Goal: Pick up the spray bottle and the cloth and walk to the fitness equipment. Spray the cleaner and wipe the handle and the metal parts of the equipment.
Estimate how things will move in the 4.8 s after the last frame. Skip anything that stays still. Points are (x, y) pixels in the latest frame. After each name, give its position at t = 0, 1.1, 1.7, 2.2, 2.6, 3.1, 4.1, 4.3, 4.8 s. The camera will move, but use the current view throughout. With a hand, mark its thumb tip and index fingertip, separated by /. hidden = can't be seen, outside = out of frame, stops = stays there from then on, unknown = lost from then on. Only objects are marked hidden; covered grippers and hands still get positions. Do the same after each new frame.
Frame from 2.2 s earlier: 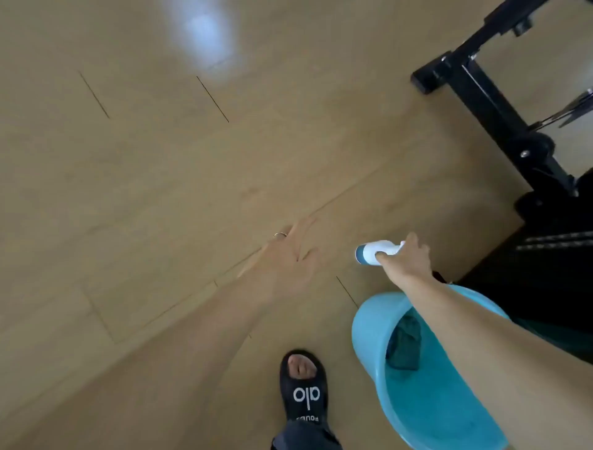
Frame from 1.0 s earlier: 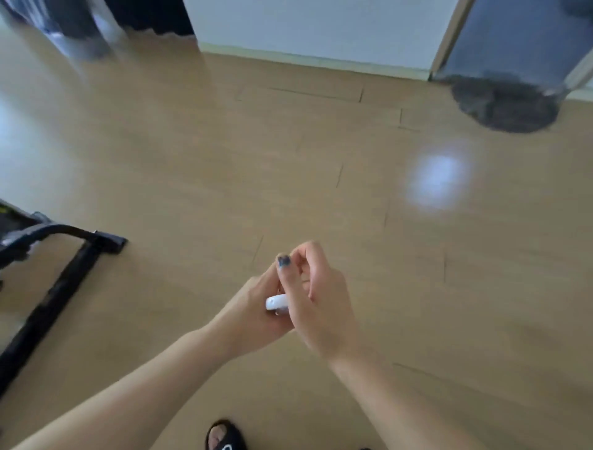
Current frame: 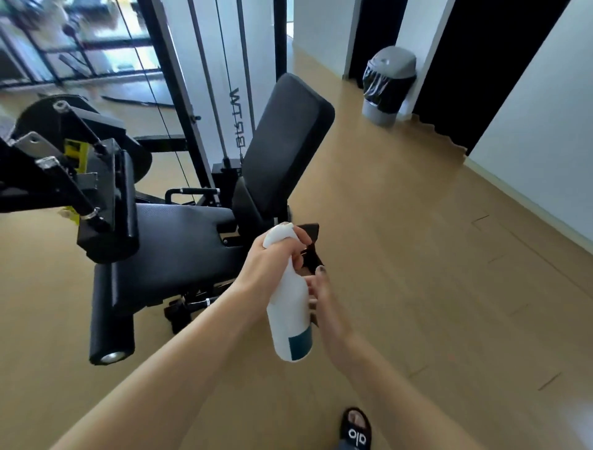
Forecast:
white spray bottle with teal label: (288, 302) (267, 223) (185, 172) (75, 202) (54, 248) (56, 250) outside (4, 223) (13, 220)
gray and yellow cloth: (309, 232) (298, 235) (202, 211) (152, 227) (160, 208) (150, 183) (82, 185) (93, 192) (84, 176)
left hand: (296, 248)/(309, 247) (253, 195)/(259, 205) (153, 134)/(165, 135) (59, 165)/(44, 159) (63, 199)/(56, 199) (65, 208)/(61, 213) (24, 190)/(25, 185) (35, 190)/(37, 183) (42, 192)/(46, 188)
right hand: (319, 269)/(288, 289) (304, 230)/(310, 234) (202, 204)/(195, 215) (141, 232)/(131, 236) (147, 208)/(146, 206) (132, 190)/(127, 176) (46, 180)/(63, 178) (58, 184)/(77, 186) (42, 167)/(56, 176)

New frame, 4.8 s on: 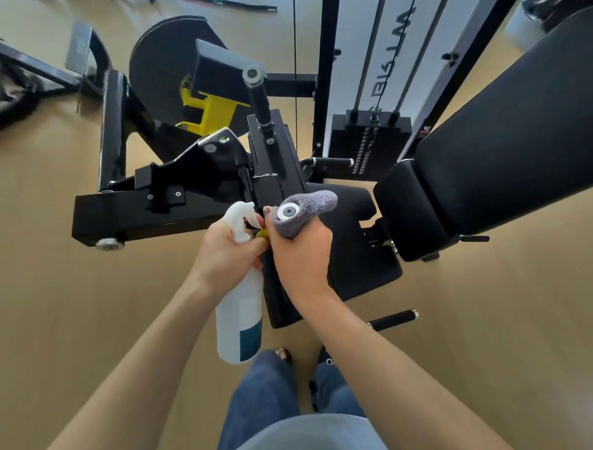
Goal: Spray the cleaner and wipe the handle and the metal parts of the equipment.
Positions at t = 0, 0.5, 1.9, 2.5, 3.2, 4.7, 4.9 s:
white spray bottle with teal label: (240, 292) (214, 254) (219, 253) (222, 268) (234, 279) (231, 282) (222, 276)
gray and yellow cloth: (301, 212) (306, 211) (296, 211) (295, 259) (328, 276) (332, 261) (317, 296)
left hand: (261, 243)/(266, 238) (250, 221)/(261, 212) (258, 223)/(252, 228) (257, 232)/(268, 220) (264, 239)/(260, 243) (255, 239)/(263, 227) (251, 237)/(261, 227)
right hand: (268, 211)/(278, 219) (280, 202)/(287, 213) (274, 195)/(281, 205) (271, 254)/(284, 252) (315, 319)/(317, 291) (309, 304)/(309, 286) (294, 352)/(294, 339)

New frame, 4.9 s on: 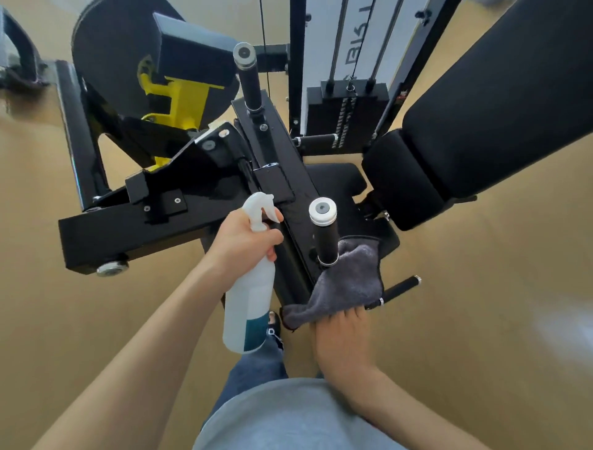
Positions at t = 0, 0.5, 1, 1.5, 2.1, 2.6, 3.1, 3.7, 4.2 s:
white spray bottle with teal label: (250, 283) (217, 277) (212, 280) (210, 273) (203, 268) (200, 269) (185, 264) stops
gray and yellow cloth: (341, 283) (297, 254) (299, 228) (304, 200) (302, 199) (282, 193) (253, 175) (250, 176) (266, 171)
left hand: (272, 237)/(281, 224) (249, 237)/(256, 232) (244, 243)/(254, 232) (244, 235)/(255, 225) (235, 228)/(244, 216) (225, 219)/(229, 210) (209, 218)/(214, 215) (209, 217)/(208, 217) (209, 219)/(216, 207)
right hand: (328, 341)/(326, 329) (304, 304)/(302, 294) (298, 259)/(297, 246) (294, 222)/(301, 206) (288, 232)/(296, 197) (276, 214)/(266, 203) (246, 195)/(253, 204) (244, 196)/(246, 192) (257, 184)/(264, 176)

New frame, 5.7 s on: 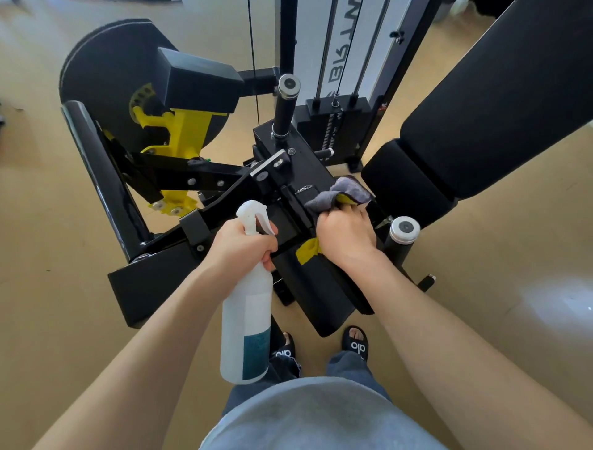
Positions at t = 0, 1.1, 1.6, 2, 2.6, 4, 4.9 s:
white spray bottle with teal label: (247, 302) (272, 287) (278, 285) (274, 286) (277, 278) (235, 176) (236, 169)
gray and yellow cloth: (335, 204) (328, 197) (311, 184) (279, 160) (309, 169) (295, 156) (283, 122)
left hand: (266, 249)/(272, 239) (277, 234)/(281, 227) (277, 232)/(280, 221) (276, 230)/(280, 221) (276, 233)/(280, 219) (255, 151)/(267, 138) (255, 139)/(260, 124)
right hand: (328, 225)/(330, 213) (331, 210)/(316, 200) (319, 190)/(300, 182) (288, 164)/(273, 160) (316, 174)/(306, 167) (288, 150)/(286, 140) (266, 115)/(271, 110)

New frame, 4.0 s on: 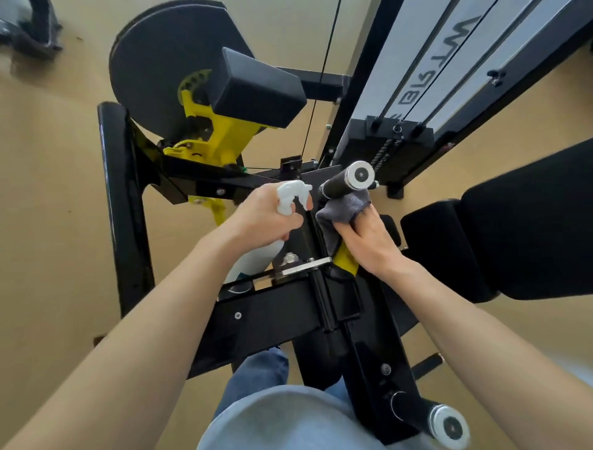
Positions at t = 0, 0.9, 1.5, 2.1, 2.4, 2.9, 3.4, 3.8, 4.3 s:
white spray bottle with teal label: (264, 246) (268, 237) (264, 240) (261, 241) (253, 241) stops
gray and yellow cloth: (339, 223) (337, 191) (366, 158) (333, 178) (331, 175) (353, 172) (341, 190) (343, 188) (320, 173)
left hand: (296, 221)/(314, 211) (299, 205)/(311, 194) (294, 204)/(307, 195) (292, 205)/(304, 195) (282, 202)/(292, 189) (284, 206)/(291, 187) (285, 206)/(294, 191) stops
right hand: (332, 217)/(334, 199) (321, 178)/(327, 173) (327, 151)/(332, 164) (312, 187)/(320, 185) (305, 210)/(328, 196) (350, 202)/(345, 181) (372, 195)/(341, 149) (340, 199)/(332, 169) (307, 173)/(316, 165)

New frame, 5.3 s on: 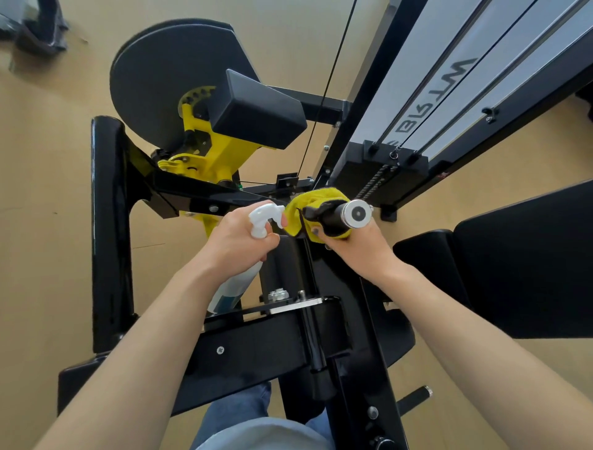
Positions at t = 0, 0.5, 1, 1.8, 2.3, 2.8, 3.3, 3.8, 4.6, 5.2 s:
white spray bottle with teal label: (240, 269) (241, 271) (239, 270) (249, 249) (240, 255) (239, 261) (255, 259) (246, 271) (196, 273) (215, 250)
gray and yellow cloth: (313, 210) (335, 247) (316, 190) (296, 218) (285, 235) (279, 201) (347, 198) (356, 206) (270, 203) (275, 240)
left hand: (274, 233)/(285, 217) (275, 237)/(288, 223) (273, 235)/(285, 223) (268, 223)/(278, 211) (262, 223)/(272, 209) (261, 230)/(273, 215) (280, 232)/(293, 213) (276, 242)/(285, 227) (255, 244)/(259, 229) (233, 223)/(237, 209)
right hand: (316, 228)/(317, 205) (332, 262)/(327, 230) (323, 204)/(327, 207) unknown

